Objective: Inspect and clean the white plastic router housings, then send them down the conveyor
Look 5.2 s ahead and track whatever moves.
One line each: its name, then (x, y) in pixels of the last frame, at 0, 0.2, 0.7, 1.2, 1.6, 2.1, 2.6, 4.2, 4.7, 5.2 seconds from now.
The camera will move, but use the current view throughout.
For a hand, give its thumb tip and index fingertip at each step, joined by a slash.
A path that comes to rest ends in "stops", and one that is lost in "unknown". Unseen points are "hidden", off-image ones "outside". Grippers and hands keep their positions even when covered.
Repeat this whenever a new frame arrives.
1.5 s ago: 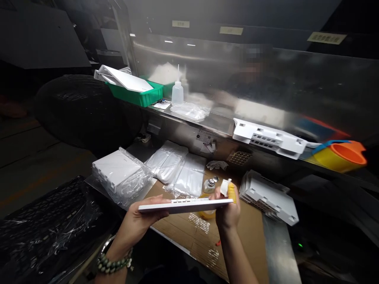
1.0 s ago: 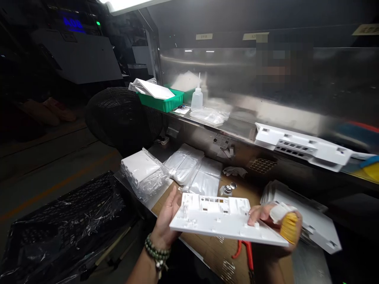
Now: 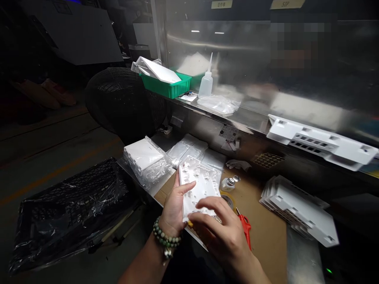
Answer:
white plastic router housing: (200, 188) (201, 185) (203, 186) (192, 184) (191, 195) (187, 209) (195, 204) (168, 209) hidden hidden
small white wiping pad: hidden hidden (207, 213) (244, 201) (248, 198) (243, 179) (207, 187) (267, 230) hidden hidden
left hand: (197, 182)/(186, 165) (197, 181)/(183, 164) (192, 182)/(183, 164) (166, 184)/(171, 174) (167, 190)/(174, 171) (164, 206)/(164, 183) (197, 209)/(193, 183) (160, 220)/(157, 206) unknown
right hand: (195, 221)/(189, 219) (193, 222)/(186, 219) (219, 219)/(211, 213) (253, 208)/(245, 200) (255, 205)/(248, 200) (248, 183)/(242, 178) (218, 199)/(215, 191) (261, 226)/(260, 224) (253, 188)/(253, 188) (242, 132)/(244, 133)

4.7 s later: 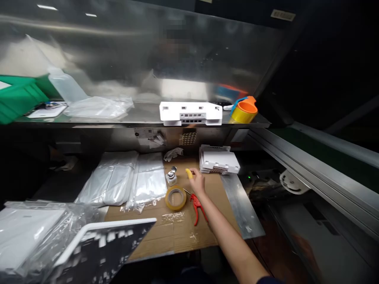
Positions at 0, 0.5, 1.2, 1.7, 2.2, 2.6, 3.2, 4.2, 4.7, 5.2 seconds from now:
white plastic router housing: hidden hidden (55, 231) (17, 277) outside outside (4, 274) (67, 263) outside outside
small white wiping pad: hidden hidden (141, 184) (119, 213) (79, 244) (88, 236) (79, 241) (111, 251) outside (173, 199)
right hand: (186, 171)/(187, 170) (153, 128)/(157, 128) (134, 193)/(141, 174) (115, 233)/(98, 229) (83, 259)/(46, 268) (86, 253)/(58, 256) (85, 252)/(65, 256) (119, 254)/(105, 260) (119, 278)/outside (174, 203)/(173, 198)

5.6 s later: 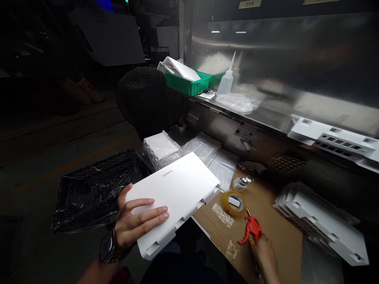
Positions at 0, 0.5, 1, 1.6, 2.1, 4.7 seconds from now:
white plastic router housing: (172, 200) (144, 220) (144, 229) (134, 224) (175, 216) (238, 217)
red air blow gun: (253, 230) (246, 240) (196, 247) (205, 259) (267, 237) (259, 217)
left hand: (155, 210)/(169, 214) (140, 225)/(140, 221) (130, 242)/(130, 233) (133, 232)/(132, 228) (173, 206)/(170, 201) (226, 188)/(228, 186)
right hand: (253, 232)/(258, 230) (249, 236)/(227, 237) (193, 258)/(198, 254) (202, 275)/(209, 267) (268, 231)/(261, 231) (248, 240)/(249, 235)

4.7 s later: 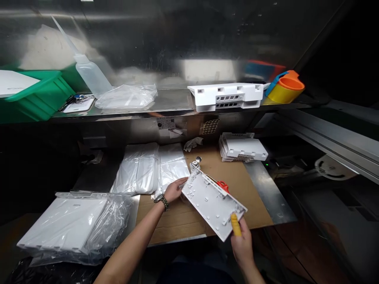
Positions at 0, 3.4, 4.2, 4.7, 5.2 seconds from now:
white plastic router housing: (212, 202) (267, 189) stops
white plastic router housing: hidden (230, 210) (222, 198) (218, 197) (213, 204)
left hand: (188, 187)/(189, 181) (198, 235)/(170, 194) (177, 233)/(182, 209) (181, 256)/(181, 208) (150, 232)/(160, 203)
right hand: (229, 217)/(227, 208) (272, 191)/(278, 182) (266, 191)/(261, 183) (271, 196)/(254, 181) (269, 200)/(251, 185)

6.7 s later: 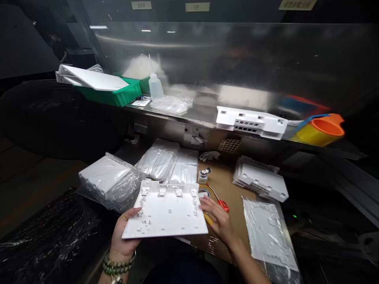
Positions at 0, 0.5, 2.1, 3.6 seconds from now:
white plastic router housing: (168, 210) (158, 192) (152, 195) (150, 199)
left hand: (143, 210)/(151, 197) (131, 194)/(146, 180) (136, 197)/(141, 183) (134, 201)/(139, 185)
right hand: (206, 212)/(200, 206) (204, 199)/(200, 195) unknown

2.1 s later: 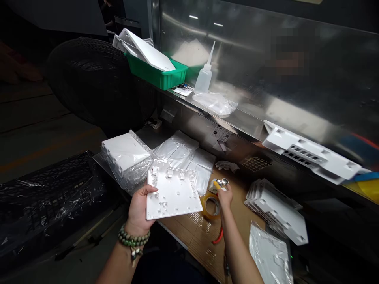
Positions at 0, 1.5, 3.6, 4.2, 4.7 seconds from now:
white plastic router housing: (172, 192) (170, 195) (170, 196) (169, 198) (170, 199)
left hand: (160, 190)/(162, 174) (158, 193)/(161, 176) (158, 196)/(158, 179) (158, 197)/(158, 182) (159, 198)/(159, 182)

